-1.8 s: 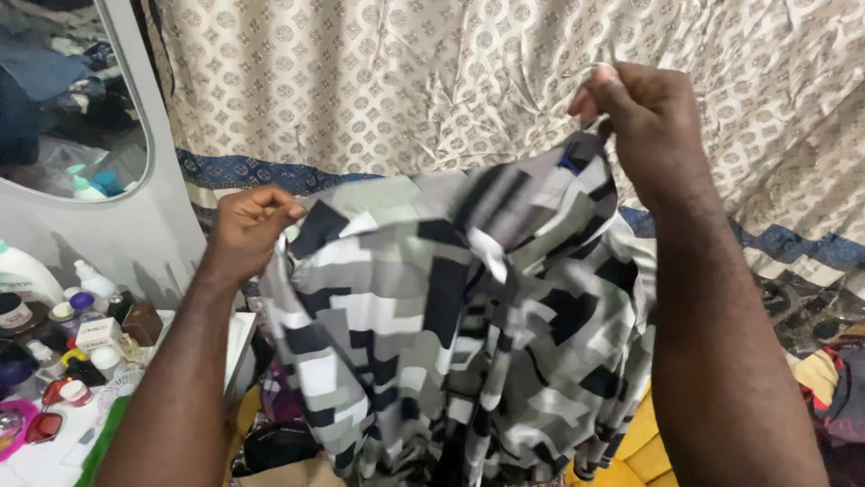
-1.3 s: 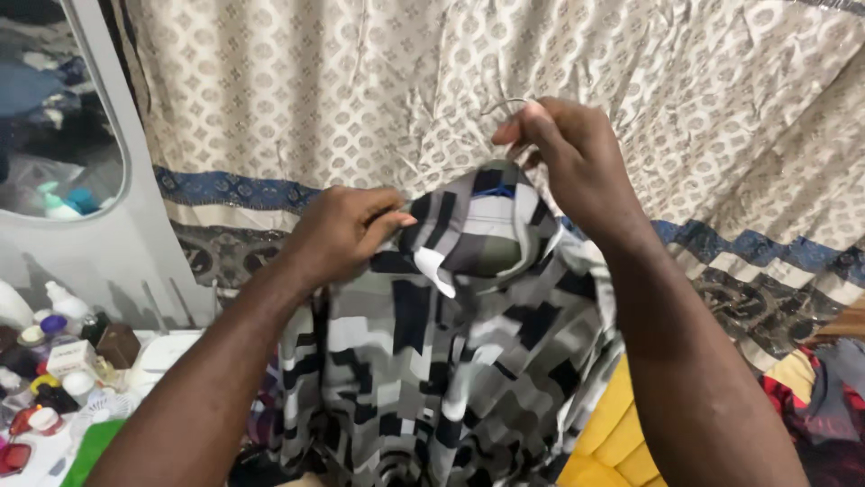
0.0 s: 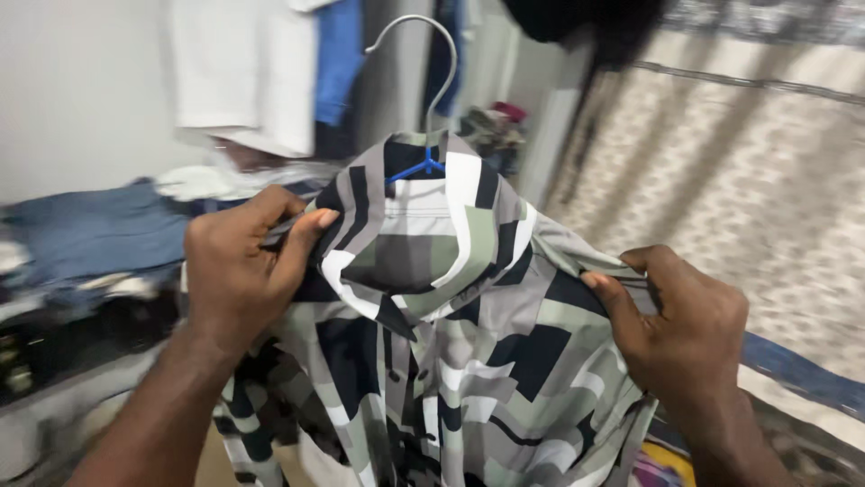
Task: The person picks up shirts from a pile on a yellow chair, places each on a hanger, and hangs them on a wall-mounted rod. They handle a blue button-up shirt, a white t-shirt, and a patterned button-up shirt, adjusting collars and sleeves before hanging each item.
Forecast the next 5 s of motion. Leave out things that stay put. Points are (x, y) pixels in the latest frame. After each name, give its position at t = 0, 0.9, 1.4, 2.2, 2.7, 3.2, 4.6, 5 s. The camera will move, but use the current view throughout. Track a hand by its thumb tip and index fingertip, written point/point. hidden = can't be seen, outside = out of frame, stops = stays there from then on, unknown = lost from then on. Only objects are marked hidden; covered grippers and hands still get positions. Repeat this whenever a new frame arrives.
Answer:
gray, black and white patterned shirt: (432, 372) (168, 134) (184, 47) outside outside outside outside (332, 5)
blue hanger with metal hook: (427, 165) outside outside outside outside outside hidden hidden
left hand: (328, 208)/(306, 223) (93, 11)/outside outside outside outside outside (301, 122)/(310, 103) (309, 157)/(312, 149)
right hand: (591, 274)/(626, 262) (299, 21)/(321, 25) outside outside outside outside (316, 133)/(319, 126) (300, 166)/(304, 139)

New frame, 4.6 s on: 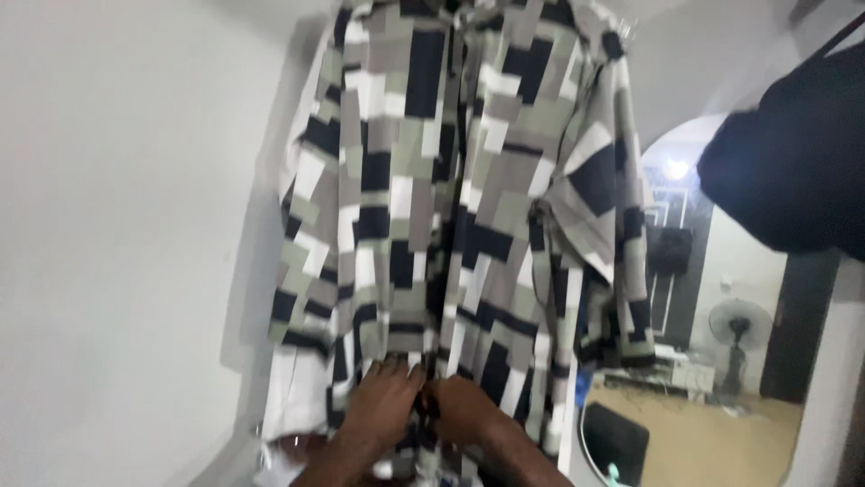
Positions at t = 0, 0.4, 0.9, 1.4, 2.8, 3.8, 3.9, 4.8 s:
gray, black and white patterned shirt: (453, 203) (456, 250) (397, 349) hidden hidden hidden hidden hidden
left hand: (401, 403)/(408, 369) (407, 449)/(406, 431) outside outside outside outside outside outside
right hand: (434, 428)/(430, 407) outside/(417, 439) outside unknown

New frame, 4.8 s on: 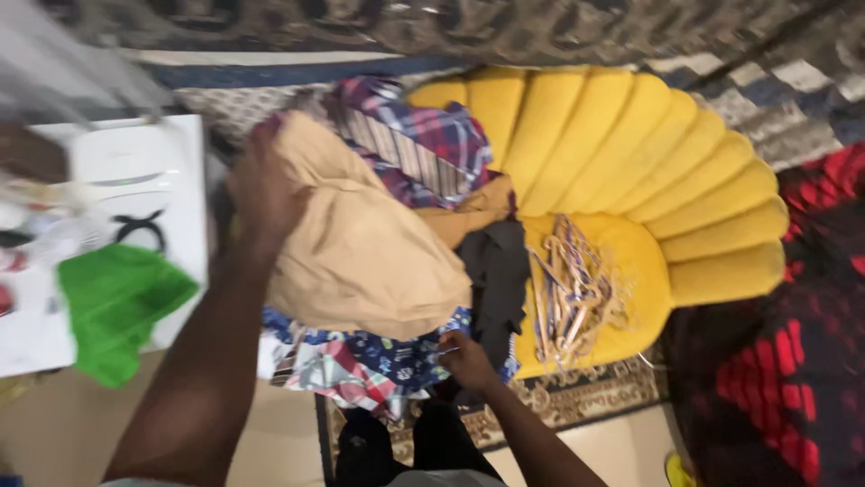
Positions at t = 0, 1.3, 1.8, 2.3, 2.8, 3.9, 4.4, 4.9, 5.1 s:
beige trousers: (358, 243) (275, 253) (275, 253) (275, 253) (275, 253) (295, 231) (176, 143) (155, 198) (263, 295)
tan plastic hanger: hidden (569, 288) (551, 277) (580, 273) (481, 268) (510, 265) (500, 262) (448, 262) (382, 259)
left hand: (312, 189)/(260, 129) (417, 355)/(428, 324) (422, 344)/(431, 318) (439, 327)/(447, 297) (363, 292)/(359, 290) (218, 199)/(193, 173) (14, 50)/outside outside (173, 261)/(151, 250)
right hand: (441, 359)/(444, 343) (508, 308)/(525, 311) (516, 312)/(530, 317) (535, 310)/(541, 310) (459, 335)/(456, 319) (477, 319)/(474, 323) (467, 318)/(466, 328) (401, 318)/(401, 318) (350, 322)/(351, 322)

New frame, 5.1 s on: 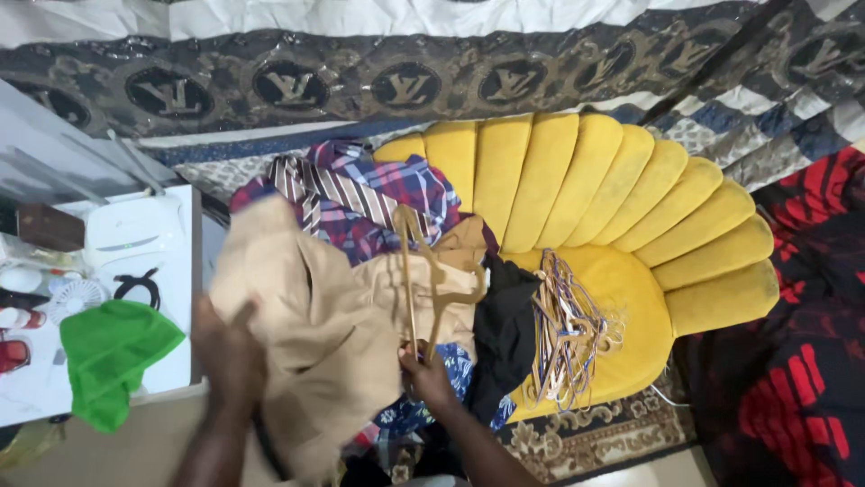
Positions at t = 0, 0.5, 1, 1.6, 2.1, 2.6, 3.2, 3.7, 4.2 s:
beige trousers: (324, 331) (329, 316) (319, 324) (349, 305) (339, 329) (370, 334) (385, 334) (345, 356) (331, 379)
tan plastic hanger: (430, 284) (489, 281) (529, 304) (505, 280) (512, 250) (556, 227) (626, 222) (500, 249) (614, 138)
left hand: (237, 306)/(216, 297) (373, 303)/(362, 275) (441, 261)/(439, 258) (371, 277)/(364, 274) (390, 320)/(391, 314) (401, 292)/(404, 270) (392, 266)/(398, 256) (417, 305)/(431, 287) (396, 227)/(397, 212)
right hand: (404, 351)/(405, 351) (459, 340)/(461, 341) (497, 355)/(498, 357) (475, 327)/(474, 333) (458, 298)/(468, 292) (490, 338)/(491, 306) (494, 331)/(513, 315) (462, 362)/(464, 316) (453, 256)/(466, 219)

